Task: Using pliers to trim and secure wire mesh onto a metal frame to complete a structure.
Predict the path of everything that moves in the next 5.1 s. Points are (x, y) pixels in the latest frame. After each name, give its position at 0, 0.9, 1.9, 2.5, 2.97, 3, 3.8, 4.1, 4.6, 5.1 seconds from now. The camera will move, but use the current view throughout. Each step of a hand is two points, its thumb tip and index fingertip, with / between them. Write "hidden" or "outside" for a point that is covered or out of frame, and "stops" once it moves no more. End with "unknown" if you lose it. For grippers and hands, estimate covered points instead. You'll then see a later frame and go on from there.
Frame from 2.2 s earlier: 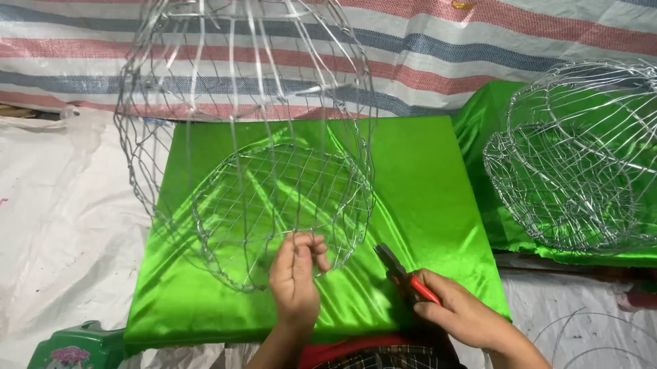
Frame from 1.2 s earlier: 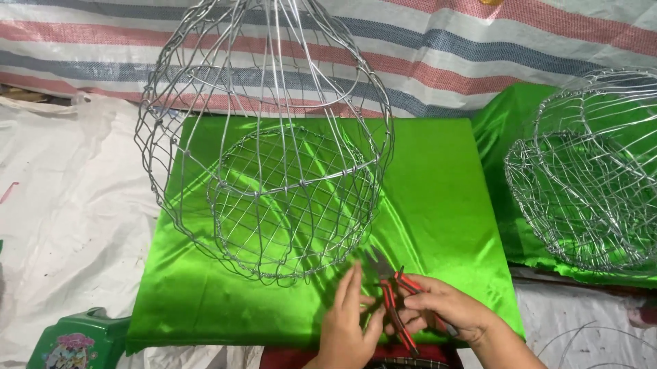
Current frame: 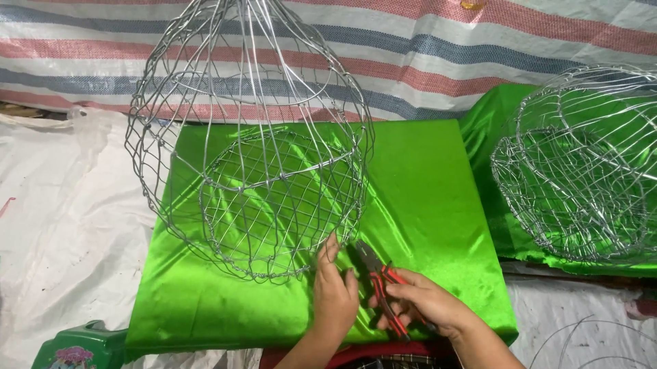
red-handled pliers: (382, 277) (376, 242) (376, 248) (373, 247) (373, 245) (373, 245) (373, 250) (377, 247) (376, 248) (367, 250)
left hand: (350, 271)/(330, 238) (341, 271)/(317, 233) (346, 267)/(329, 243) (348, 268)/(327, 238) (349, 269)/(330, 241) (349, 269)/(330, 242) (345, 268)/(326, 239) (345, 266)/(332, 244) (344, 264)/(342, 259) (344, 264)/(343, 262)
right hand: (386, 288)/(374, 283) (394, 258)/(383, 251) (394, 258)/(391, 256) (401, 249)/(385, 245) (404, 249)/(390, 243) (404, 249)/(390, 243) (396, 259)/(389, 253) (401, 257)/(389, 250) (410, 257)/(392, 251) (405, 256)/(377, 251)

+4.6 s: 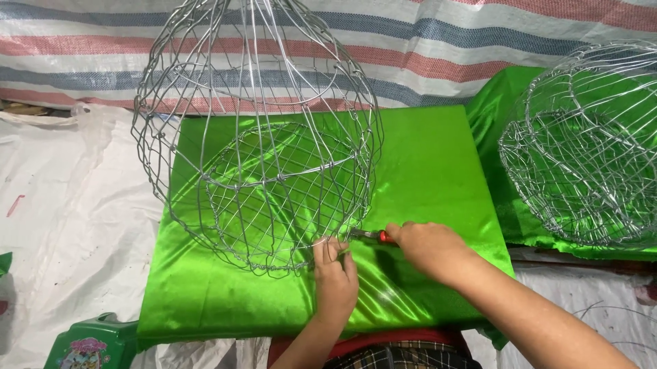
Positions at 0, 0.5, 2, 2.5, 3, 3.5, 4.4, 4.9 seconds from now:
right hand: (415, 245)/(397, 239) (410, 243)/(381, 239) (389, 259)/(385, 246) (393, 248)/(378, 221) (390, 261)/(378, 230) (404, 247)/(390, 216) (406, 249)/(388, 215) (403, 254)/(387, 224)

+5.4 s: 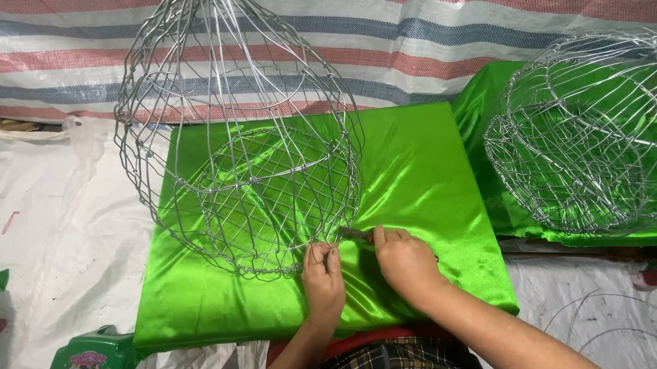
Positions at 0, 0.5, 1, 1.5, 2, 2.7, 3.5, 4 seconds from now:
large onion-shaped wire mesh cage: (243, 138) (242, 138) (243, 140) (245, 138) (247, 125) (217, 119) (198, 117) (195, 122)
red-handled pliers: (370, 238) (368, 242) (369, 247) (368, 249) (374, 264) (356, 293) (343, 293) (349, 300)
left hand: (332, 251)/(337, 254) (337, 252)/(339, 251) (335, 252)/(340, 250) (337, 251)/(341, 250) (333, 241)/(340, 245) (287, 253)/(291, 254) (272, 249)/(273, 249) (263, 258)/(267, 259)
right hand: (389, 243)/(381, 234) (383, 248)/(381, 240) (377, 258)/(384, 251) (375, 262)/(381, 270) (369, 272)/(369, 284) (368, 296)/(339, 317) (364, 338)/(325, 311) (377, 333)/(337, 326)

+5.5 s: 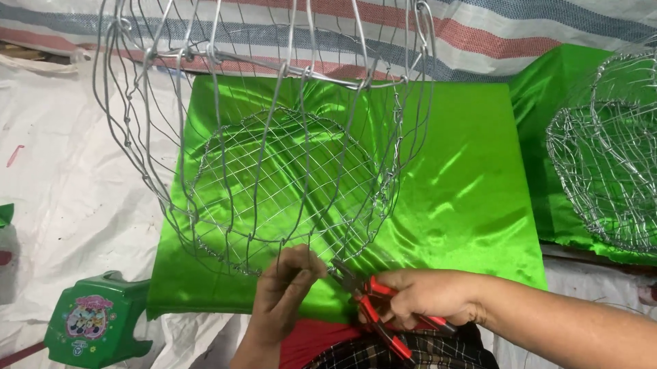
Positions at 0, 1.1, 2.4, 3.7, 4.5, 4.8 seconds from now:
large onion-shaped wire mesh cage: (265, 103) (260, 106) (223, 81) (195, 44) (174, 69) (173, 68)
red-handled pliers: (371, 294) (371, 290) (387, 285) (345, 247) (367, 250) (363, 253)
left hand: (307, 272)/(311, 280) (306, 276)/(308, 283) (299, 230)/(303, 232) (252, 206)/(257, 212) (232, 240)/(231, 241) (233, 241)/(235, 245)
right hand: (391, 319)/(367, 310) (404, 315)/(373, 314) (406, 323)/(376, 285) (340, 262)/(340, 219) (361, 272)/(363, 229) (358, 278)/(358, 233)

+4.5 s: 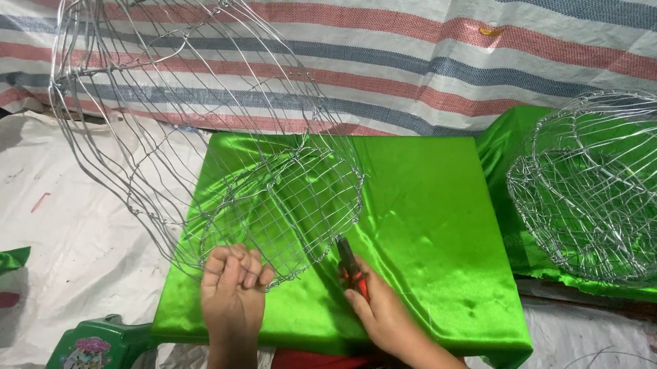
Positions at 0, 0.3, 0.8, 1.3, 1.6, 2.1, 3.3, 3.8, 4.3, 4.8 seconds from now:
large onion-shaped wire mesh cage: (205, 128) (204, 127) (210, 131) (222, 135) (217, 131) (205, 137) (205, 179) (212, 180) (181, 170) (47, 190)
red-handled pliers: (353, 275) (349, 277) (359, 281) (360, 278) (354, 278) (384, 282) (406, 291) (414, 286) stops
left hand: (238, 259)/(237, 257) (238, 259)/(239, 262) (251, 269)/(252, 275) (253, 266)/(254, 273) (241, 267)/(242, 271) (240, 272)/(236, 280) (193, 301)/(176, 290) (197, 239)/(78, 226) (85, 240)/outside outside
right hand: (348, 293)/(351, 256) (345, 298)/(346, 260) (355, 301)/(350, 285) (352, 292)/(350, 265) (350, 297)/(353, 260) (381, 299)/(371, 289) (406, 304)/(389, 289) (416, 295)/(394, 277) stops

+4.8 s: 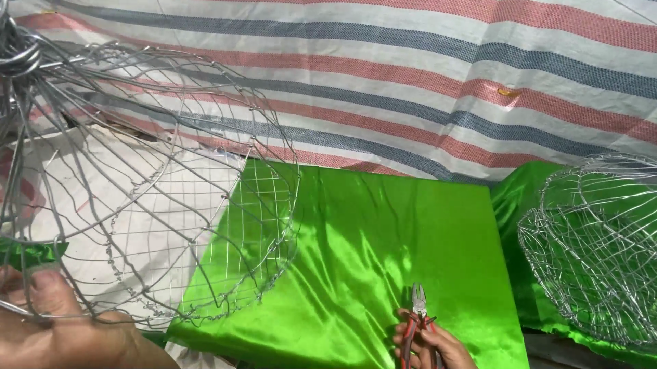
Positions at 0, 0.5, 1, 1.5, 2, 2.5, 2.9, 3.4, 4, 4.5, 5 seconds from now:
large onion-shaped wire mesh cage: (144, 184) (210, 200) (240, 206) (229, 216) (239, 222) (239, 224) (242, 223) (245, 225) (244, 223) (248, 223) (240, 214)
red-handled pliers: (419, 323) (418, 321) (415, 322) (450, 304) (437, 312) (433, 308) (442, 307) (447, 305) (446, 301) stops
left hand: (37, 273)/(22, 263) (103, 245)/(91, 239) (163, 239)/(152, 225) (140, 262)/(142, 236) (137, 259)/(136, 243) (135, 263)/(136, 244) (138, 259)/(135, 243) (142, 259)/(136, 239) (139, 257)/(134, 240) (141, 249)/(147, 235) (155, 230)/(154, 214)
right hand: (421, 330)/(400, 315) (417, 347)/(399, 313) (417, 353)/(397, 316) (450, 331)/(436, 305) (432, 328)/(430, 281) (425, 321)/(430, 280) (441, 329)/(436, 277) (456, 333)/(441, 278) (453, 327)/(435, 277) (451, 317)/(434, 277) (445, 312)/(426, 284)

